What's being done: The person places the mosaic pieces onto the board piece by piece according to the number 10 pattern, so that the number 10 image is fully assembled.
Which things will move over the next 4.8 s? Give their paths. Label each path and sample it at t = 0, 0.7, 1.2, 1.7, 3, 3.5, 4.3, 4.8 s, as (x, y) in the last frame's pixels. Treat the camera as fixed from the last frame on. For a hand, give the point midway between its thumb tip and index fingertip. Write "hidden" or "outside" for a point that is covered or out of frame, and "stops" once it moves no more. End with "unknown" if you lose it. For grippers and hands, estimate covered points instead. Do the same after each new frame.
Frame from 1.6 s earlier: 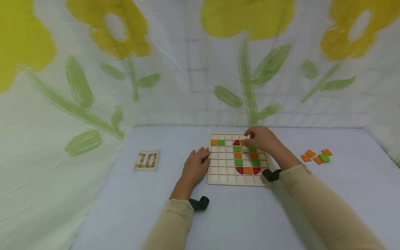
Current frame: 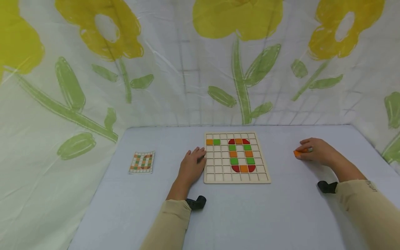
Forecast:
orange square tile: (298, 153) (280, 147) (244, 141) (222, 146) (217, 148) stops
right hand: (294, 155) (277, 148) (242, 143) (218, 148) (214, 149) (225, 144) (290, 146) (297, 150)

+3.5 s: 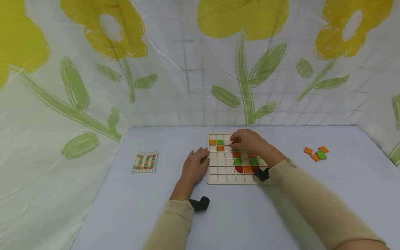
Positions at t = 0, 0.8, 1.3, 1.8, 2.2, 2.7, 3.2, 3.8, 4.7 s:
green square tile: (321, 155) (321, 155) (321, 155) (321, 155) (322, 156) (320, 154) (313, 147) (269, 140) (222, 154)
right hand: (229, 145) (294, 147) (302, 151) (307, 153) (315, 155) (316, 152) (307, 147) (265, 141) (218, 156)

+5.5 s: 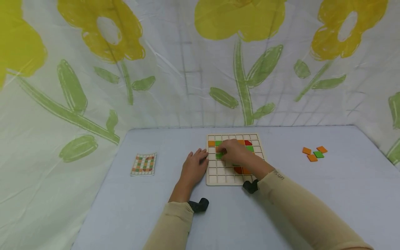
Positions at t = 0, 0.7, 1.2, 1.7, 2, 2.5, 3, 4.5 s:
orange square tile: (307, 151) (307, 151) (307, 151) (307, 151) (306, 152) (306, 152) (305, 154) (221, 160)
right hand: (217, 156) (267, 139) (304, 139) (299, 149) (298, 151) (301, 151) (302, 152) (218, 161)

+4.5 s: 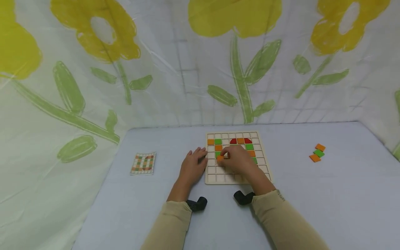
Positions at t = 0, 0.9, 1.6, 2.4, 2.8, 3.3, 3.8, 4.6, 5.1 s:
green square tile: (319, 153) (319, 153) (301, 150) (284, 148) (284, 148) (283, 147) (251, 147) (220, 169) (219, 170)
right hand: (217, 159) (237, 147) (298, 146) (281, 147) (283, 148) (279, 147) (249, 147) (216, 170) (217, 169)

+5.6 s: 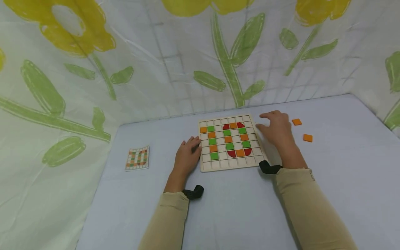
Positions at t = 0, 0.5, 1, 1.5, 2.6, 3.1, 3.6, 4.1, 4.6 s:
orange square tile: (297, 122) (292, 124) (288, 126) (286, 127) (223, 153) stops
orange square tile: (308, 138) (308, 138) (308, 138) (308, 138) (308, 138) (308, 138) (308, 138) (294, 136) (282, 136)
right hand: (256, 121) (285, 123) (280, 127) (283, 126) (218, 155) (217, 157) (234, 144) (292, 133) (278, 134)

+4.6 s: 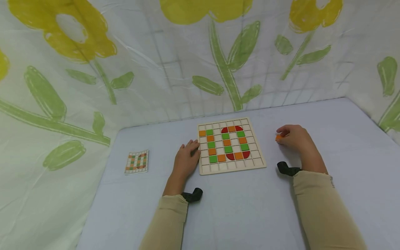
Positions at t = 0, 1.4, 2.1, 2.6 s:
orange square tile: (279, 138) (205, 159) stops
right hand: (276, 136) (203, 159) (202, 161) (211, 153)

